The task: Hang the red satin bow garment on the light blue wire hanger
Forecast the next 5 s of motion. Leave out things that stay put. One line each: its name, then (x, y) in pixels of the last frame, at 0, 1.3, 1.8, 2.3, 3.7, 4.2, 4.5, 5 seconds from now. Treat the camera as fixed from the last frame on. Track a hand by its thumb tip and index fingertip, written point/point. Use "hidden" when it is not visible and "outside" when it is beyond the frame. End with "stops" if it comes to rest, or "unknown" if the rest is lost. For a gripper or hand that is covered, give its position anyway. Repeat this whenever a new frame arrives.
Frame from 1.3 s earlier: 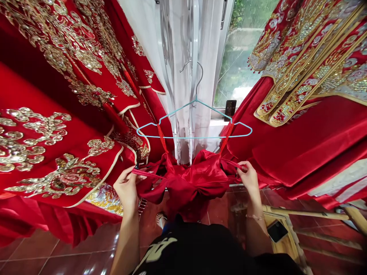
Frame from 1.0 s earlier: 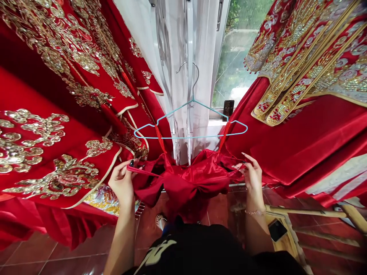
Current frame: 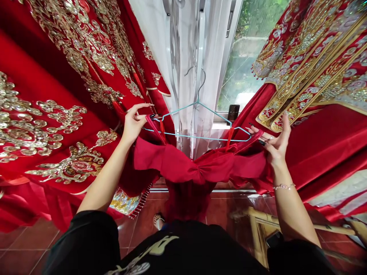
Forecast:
left hand: (152, 117)/(148, 106) (156, 167)/(151, 170) (138, 150)/(128, 149) (153, 119)/(151, 123) (148, 118)/(136, 122) (181, 96)/(180, 99) (219, 137)/(233, 128) (217, 135)/(225, 129)
right hand: (258, 142)/(282, 115) (242, 139)/(227, 133) (247, 128)/(240, 129) (242, 122)/(237, 124) (233, 119)/(221, 120) (232, 126)/(222, 123) (236, 128)/(228, 112) (227, 104)/(220, 86)

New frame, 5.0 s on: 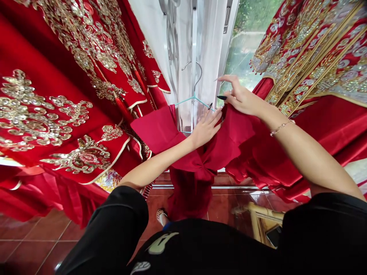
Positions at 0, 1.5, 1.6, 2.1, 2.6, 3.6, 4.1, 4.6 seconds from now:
red satin bow garment: (198, 162) (191, 167) (192, 165) (195, 161) (191, 163) (192, 167) (196, 157) (194, 164)
left hand: (214, 129)/(222, 123) (168, 125)/(173, 125) (166, 124)/(166, 127) (179, 111)/(183, 108) (162, 123)/(167, 108) (176, 119)/(174, 117) (165, 128)/(166, 117) (172, 129)/(169, 105)
right hand: (222, 97)/(216, 81) (186, 106)/(174, 107) (188, 105)/(180, 111) (181, 109)/(176, 108) (220, 118)/(214, 112) (167, 139)/(164, 143) (232, 114)/(227, 105) (219, 124)/(221, 108)

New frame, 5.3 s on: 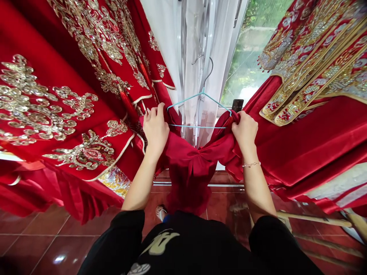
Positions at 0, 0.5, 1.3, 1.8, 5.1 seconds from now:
red satin bow garment: (195, 160) (195, 162) (194, 163) (194, 164) (188, 203)
left hand: (161, 122)/(165, 105) (162, 125)/(165, 108) (163, 128)/(166, 107) (163, 123)/(162, 105) (168, 192)/(171, 195)
right hand: (237, 123)/(235, 117) (231, 127)/(233, 111) (236, 123)/(233, 119) (236, 124)/(233, 120) (215, 194)/(213, 187)

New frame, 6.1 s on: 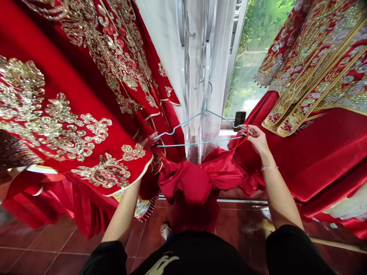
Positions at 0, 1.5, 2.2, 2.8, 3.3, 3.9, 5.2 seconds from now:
right hand: (241, 133)/(243, 126) (230, 170)/(232, 165) (249, 170)/(246, 163) (250, 171)/(255, 161) (245, 159)/(255, 147) (240, 166)/(249, 155) (246, 170)/(254, 159)

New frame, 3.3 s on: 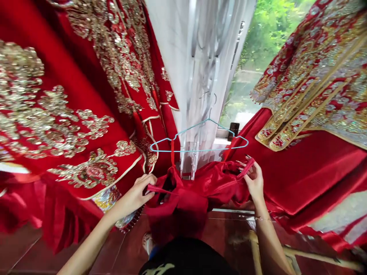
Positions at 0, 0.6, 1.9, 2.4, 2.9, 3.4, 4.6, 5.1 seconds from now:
red satin bow garment: (192, 197) (189, 199) (194, 193) (206, 188) (204, 191) (196, 185) (199, 182) (204, 181)
left hand: (154, 189)/(151, 190) (152, 156)/(146, 156) (167, 145)/(174, 131) (171, 137)/(179, 127) (175, 141)/(179, 129) (161, 170)/(163, 167) (200, 112)/(194, 119) (235, 147)/(235, 145)
right hand: (240, 170)/(249, 159) (235, 177)/(243, 166) (240, 181)/(248, 171) (250, 159)/(257, 146) (244, 148)/(245, 139) (236, 160)/(231, 155) (238, 143)/(241, 148) (245, 147)/(240, 131)

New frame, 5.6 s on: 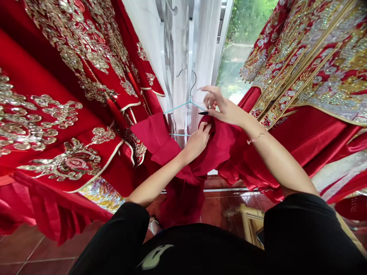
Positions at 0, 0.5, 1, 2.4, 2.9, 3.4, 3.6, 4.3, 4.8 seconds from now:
red satin bow garment: (189, 170) (187, 169) (187, 169) (187, 165) (185, 162) (189, 165) (189, 166) (192, 165) (189, 158)
left hand: (208, 136)/(215, 128) (150, 180)/(155, 167) (184, 192)/(194, 186) (152, 132)/(157, 110) (147, 131)/(154, 112) (152, 132)/(157, 117) (152, 133)/(157, 118) (145, 122)/(149, 110) (125, 119)/(129, 116)
right hand: (203, 109)/(200, 90) (224, 175)/(229, 164) (200, 194)/(196, 195) (218, 129)/(214, 113) (223, 124)/(218, 115) (223, 125)/(219, 119) (223, 126)/(220, 119) (226, 125)/(226, 125) (233, 130)/(236, 129)

